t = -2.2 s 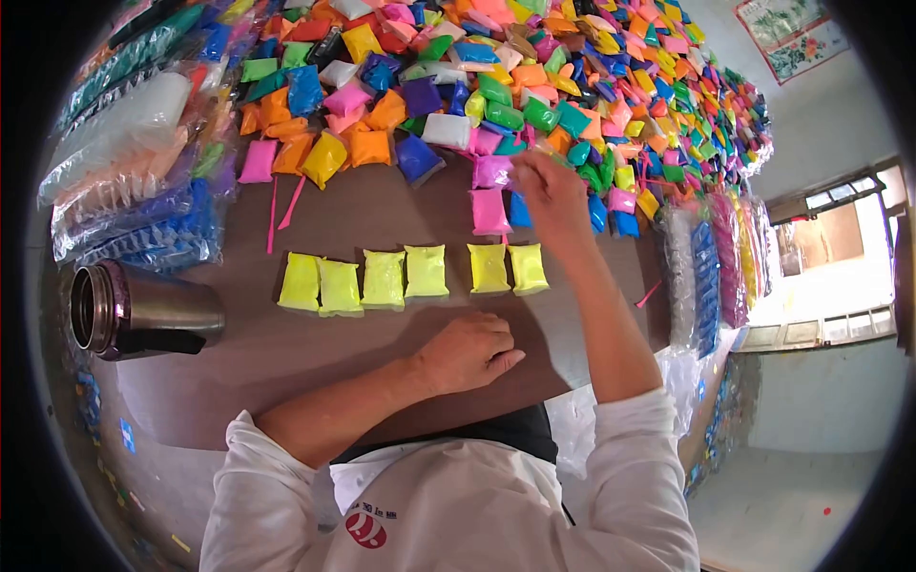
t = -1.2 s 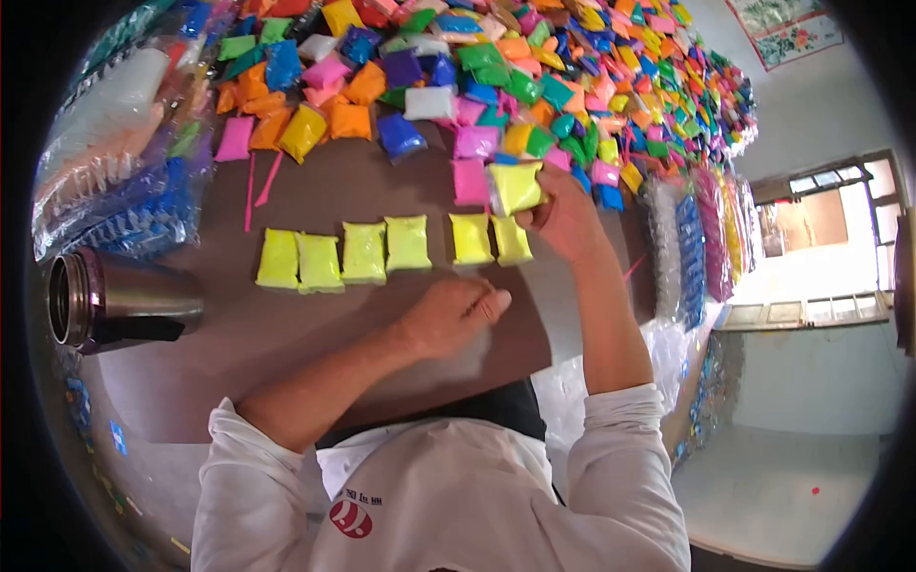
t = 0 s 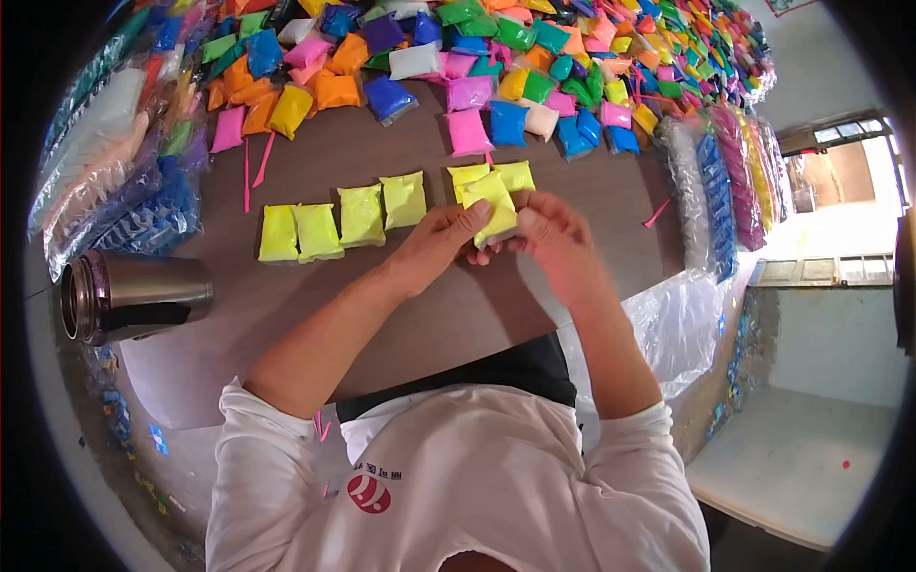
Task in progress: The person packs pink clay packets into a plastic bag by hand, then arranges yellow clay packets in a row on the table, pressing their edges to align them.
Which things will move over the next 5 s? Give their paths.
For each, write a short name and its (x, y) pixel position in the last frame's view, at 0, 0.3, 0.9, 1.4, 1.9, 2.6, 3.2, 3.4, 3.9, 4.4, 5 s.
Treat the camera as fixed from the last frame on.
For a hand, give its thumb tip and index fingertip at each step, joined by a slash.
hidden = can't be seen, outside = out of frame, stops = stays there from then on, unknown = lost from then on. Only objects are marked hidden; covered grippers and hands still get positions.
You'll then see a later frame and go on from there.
yellow clay packet: (490, 207) (518, 200) (512, 251) (514, 260) (515, 265) (517, 267) (548, 246) (580, 184) (539, 185) (531, 186) (524, 186)
yellow clay packet: (467, 180) (467, 180) (467, 180) (467, 180) (467, 180) (467, 180) (467, 180) (467, 180) (467, 180) (467, 180) (450, 197)
yellow clay packet: (517, 176) (517, 176) (517, 176) (517, 176) (517, 176) (517, 176) (517, 176) (517, 176) (517, 176) (497, 183) (495, 183)
left hand: (487, 205)/(501, 243) (505, 228)/(506, 269) (509, 240)/(501, 259) (519, 259)/(502, 271) (521, 259)/(498, 269) (523, 265)/(494, 271) (521, 273)/(491, 280) (522, 283)/(489, 284) (516, 289)/(492, 288) stops
right hand: (525, 207)/(500, 206) (543, 216)/(539, 201) (531, 254)/(531, 233) (556, 249)/(535, 243) (556, 251)/(536, 249) (549, 256)/(534, 249) (560, 254)/(564, 236) (590, 188)/(589, 187) (552, 184)/(558, 188) (510, 187)/(522, 160) (497, 192)/(497, 162)

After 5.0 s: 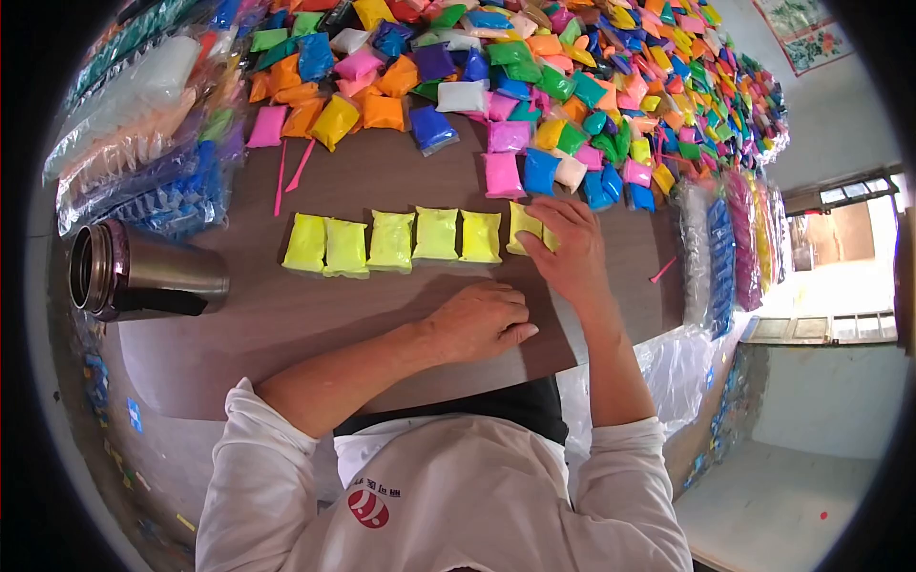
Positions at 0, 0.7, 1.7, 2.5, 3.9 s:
yellow clay packet: (640, 149) (640, 149) (642, 147) (557, 300) (581, 246)
right hand: (525, 238)/(530, 210) (553, 246)/(561, 230) (637, 155)/(648, 151) (553, 310)/(549, 292) (582, 255)/(588, 254)

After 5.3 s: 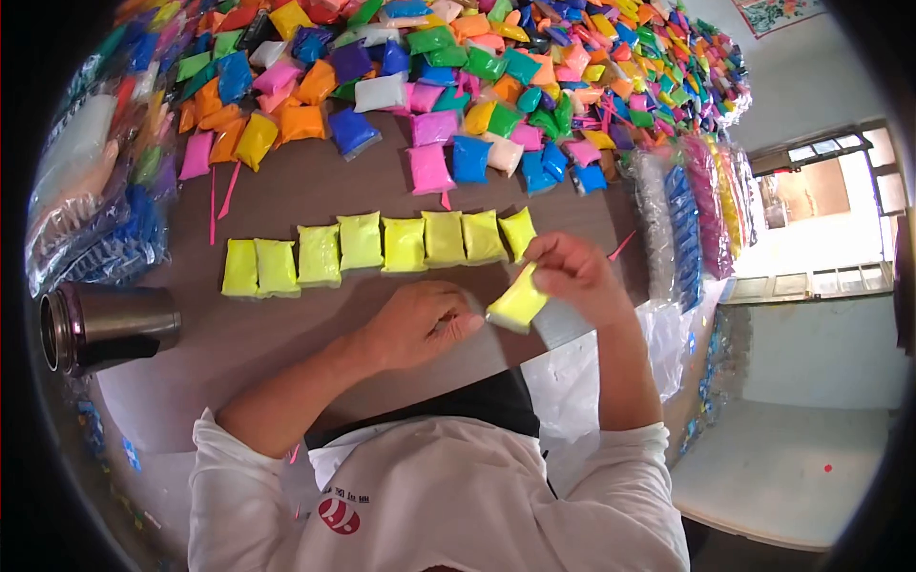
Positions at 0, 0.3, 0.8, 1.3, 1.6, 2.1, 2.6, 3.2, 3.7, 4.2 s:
yellow clay packet: (518, 299) (480, 304) (479, 293) (578, 235) (546, 240) stops
right hand: (533, 278)/(526, 258) (491, 288)/(482, 271) (489, 306)/(478, 292) (584, 235)/(584, 225) (553, 237)/(556, 228) (522, 236)/(540, 216) (556, 140)/(563, 128) (475, 101)/(478, 84) (565, 67)/(567, 61) (579, 59)/(572, 61)

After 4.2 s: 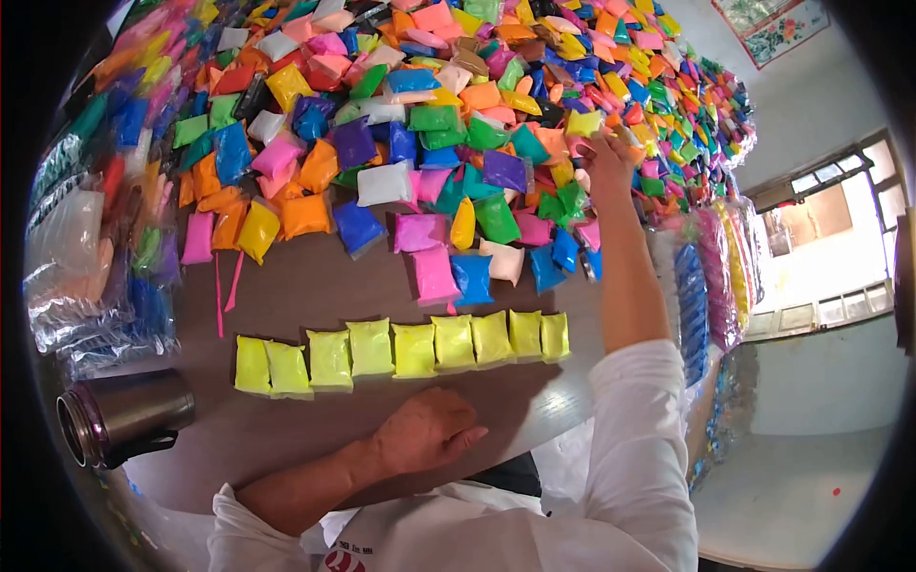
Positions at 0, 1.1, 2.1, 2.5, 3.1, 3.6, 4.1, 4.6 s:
yellow clay packet: (582, 124) (493, 407) (587, 335) (578, 333) stops
left hand: (483, 434)/(461, 432) (485, 426)/(459, 425) (480, 435)/(467, 431) (479, 435)/(468, 430) (480, 436)/(462, 432) (480, 437)/(464, 429) (475, 436)/(473, 423) (473, 440)/(479, 420)
right hand: (593, 133)/(585, 135) (494, 417)/(494, 391) (595, 332)/(596, 318) (589, 330)/(606, 305) (554, 342)/(563, 308) (477, 354)/(481, 314) (418, 368)/(416, 334) (324, 371)/(320, 336)

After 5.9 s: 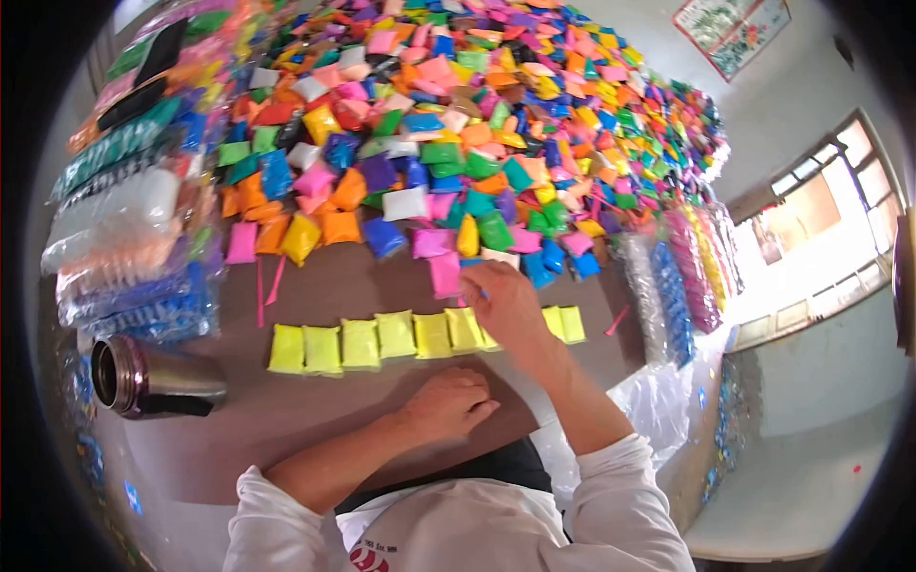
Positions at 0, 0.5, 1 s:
right hand: (466, 286)/(468, 281) (588, 185)/(584, 182) (586, 159)/(586, 162)

